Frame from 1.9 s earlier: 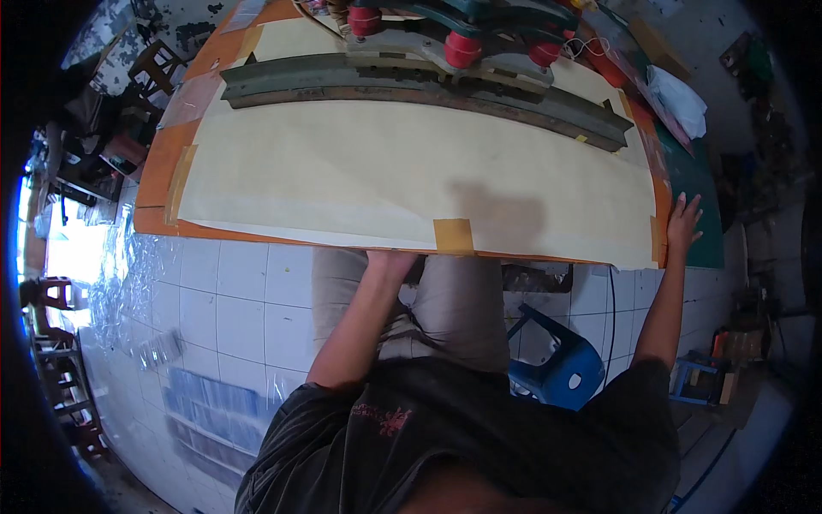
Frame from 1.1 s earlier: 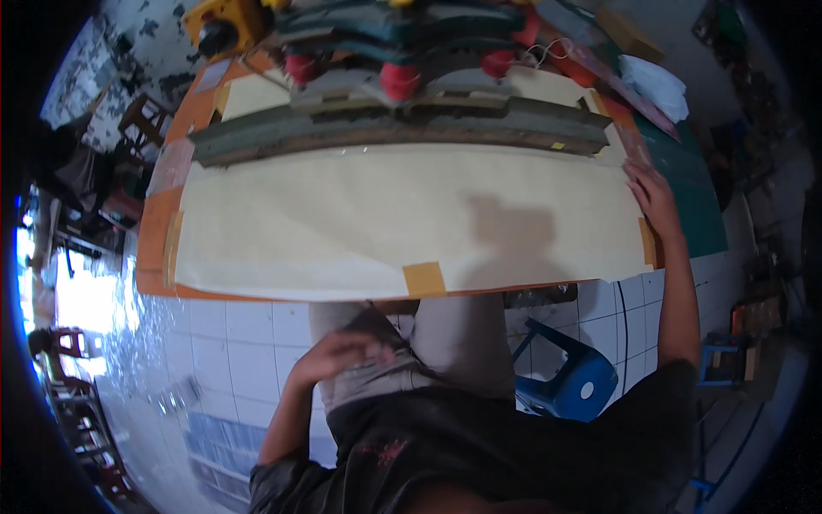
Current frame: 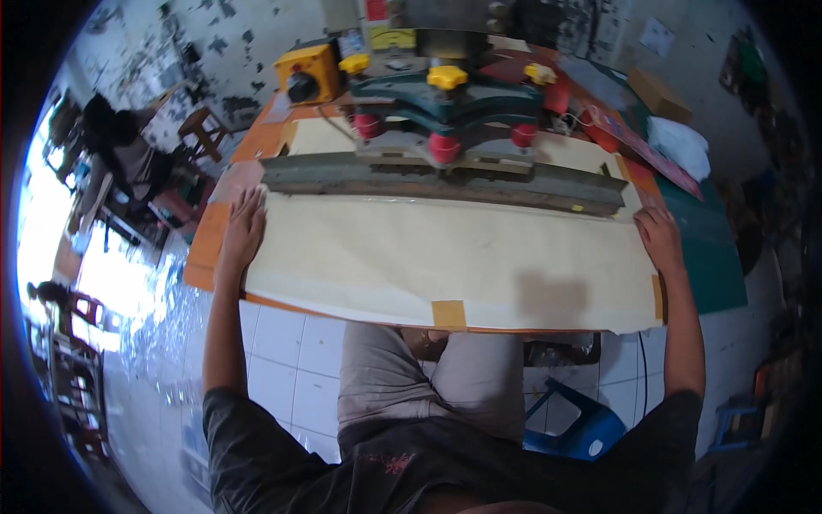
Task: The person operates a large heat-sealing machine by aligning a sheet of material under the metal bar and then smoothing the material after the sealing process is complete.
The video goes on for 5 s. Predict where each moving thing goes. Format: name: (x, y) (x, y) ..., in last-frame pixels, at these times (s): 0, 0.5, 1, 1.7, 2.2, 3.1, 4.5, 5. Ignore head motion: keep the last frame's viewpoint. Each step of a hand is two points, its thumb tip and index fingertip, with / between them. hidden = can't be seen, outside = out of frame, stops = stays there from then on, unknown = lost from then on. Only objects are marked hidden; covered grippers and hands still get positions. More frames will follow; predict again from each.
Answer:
left hand: (261, 212)/(260, 191) (266, 211)/(264, 193) (264, 210)/(262, 192) (258, 209)/(259, 192) (254, 208)/(257, 192) (253, 205)/(256, 189) (241, 202)/(239, 187) (277, 332)/(290, 344)
right hand: (642, 225)/(640, 218) (642, 221)/(637, 207) (693, 236)/(690, 219) (682, 232)/(691, 231) (672, 226)/(674, 227) (678, 221)/(683, 218) (680, 224)/(681, 219) (678, 227)/(678, 229)

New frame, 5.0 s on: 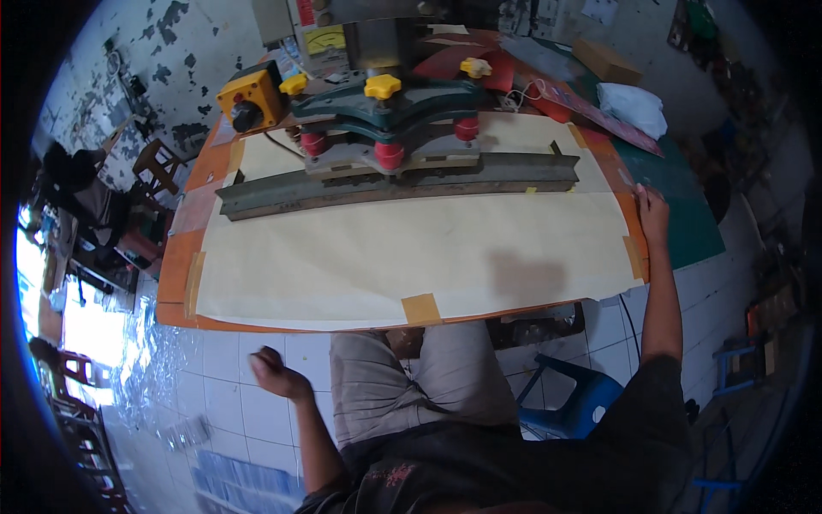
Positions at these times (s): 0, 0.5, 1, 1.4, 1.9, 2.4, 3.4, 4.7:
left hand: (257, 357)/(272, 368) (359, 301)/(378, 287) (385, 290)/(399, 273) (371, 291)/(390, 272) (372, 286)/(394, 265) (377, 287)/(394, 270) (372, 288)/(393, 270) (238, 354)/(258, 358)
right hand: (641, 188)/(642, 190) (641, 185)/(642, 188) (642, 184)/(642, 187) (641, 185)/(642, 187) (642, 185)/(645, 184) (644, 184)/(650, 172) (646, 183)/(657, 171) (607, 185)/(599, 174)

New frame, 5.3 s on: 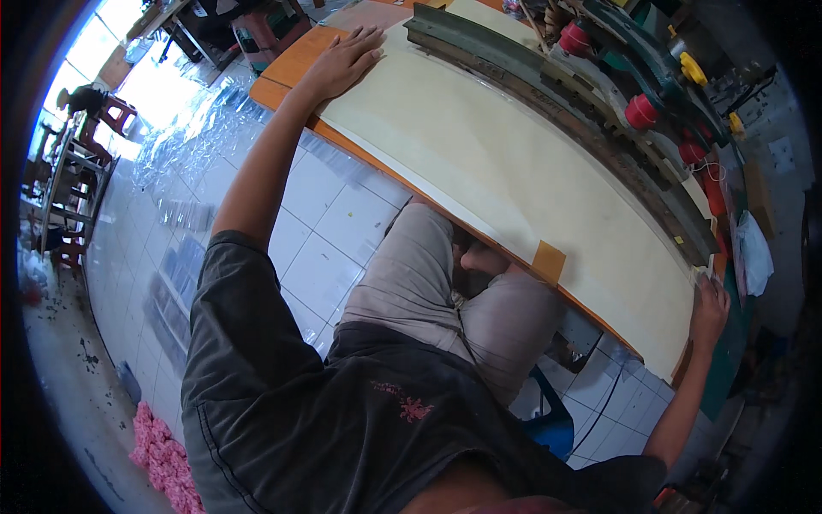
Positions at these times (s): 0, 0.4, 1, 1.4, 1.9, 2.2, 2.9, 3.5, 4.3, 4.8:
left hand: (376, 54)/(379, 31) (374, 56)/(374, 35) (364, 51)/(371, 35) (357, 51)/(364, 36) (356, 49)/(361, 34) (356, 48)/(361, 33) (365, 51)/(371, 35) (370, 51)/(374, 32) (422, 196)/(435, 192) (478, 200)/(509, 199)
right hand: (705, 292)/(707, 277) (729, 325)/(737, 319) (722, 311)/(725, 318) (722, 314)/(717, 324) (728, 320)/(726, 327) (727, 320)/(728, 326) (730, 319)/(727, 326) (731, 319)/(735, 325) (721, 328)/(733, 337) unknown

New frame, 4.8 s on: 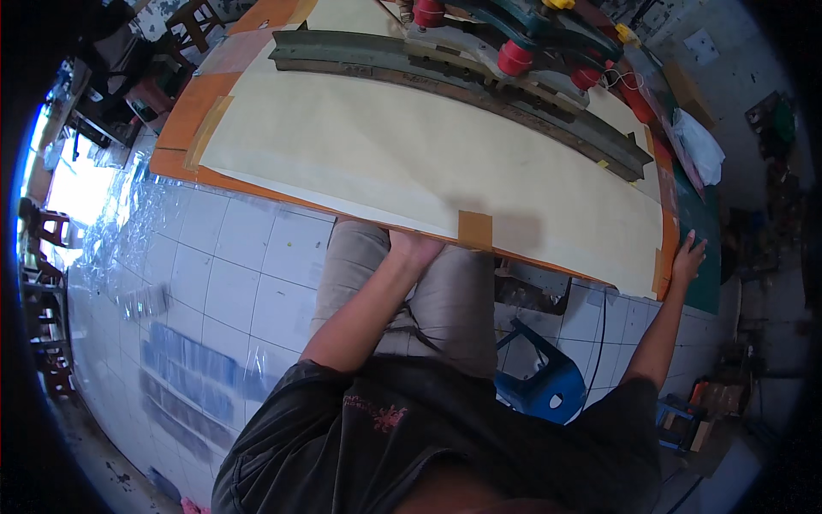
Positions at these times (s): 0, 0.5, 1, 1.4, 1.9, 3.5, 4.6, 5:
left hand: (393, 191)/(423, 180) (399, 187)/(428, 171) (396, 188)/(424, 172) (397, 189)/(423, 175) (401, 189)/(426, 175) (404, 231)/(419, 246) (268, 80)/(258, 53) (259, 64)/(243, 38)

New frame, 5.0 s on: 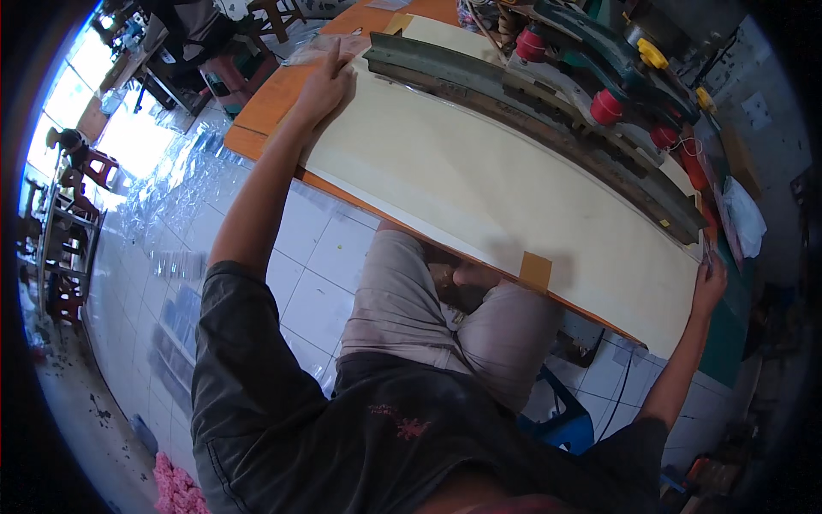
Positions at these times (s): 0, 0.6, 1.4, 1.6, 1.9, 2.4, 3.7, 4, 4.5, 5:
long clear plastic strip: (542, 136) (546, 146) (539, 151) (534, 151) (525, 148) (523, 146) (536, 154) (529, 150) stops
left hand: (350, 69)/(336, 38) (337, 56)/(328, 40) (338, 66)/(334, 58) (335, 64)/(330, 54) stops
right hand: (708, 265)/(714, 251) (708, 262)/(711, 251) (708, 262)/(716, 249) (703, 257)/(711, 242) (706, 264)/(713, 250) (703, 258)/(708, 245) (716, 272)/(721, 265) (707, 264)/(717, 250) (717, 278)/(726, 269) (715, 279)/(720, 276)

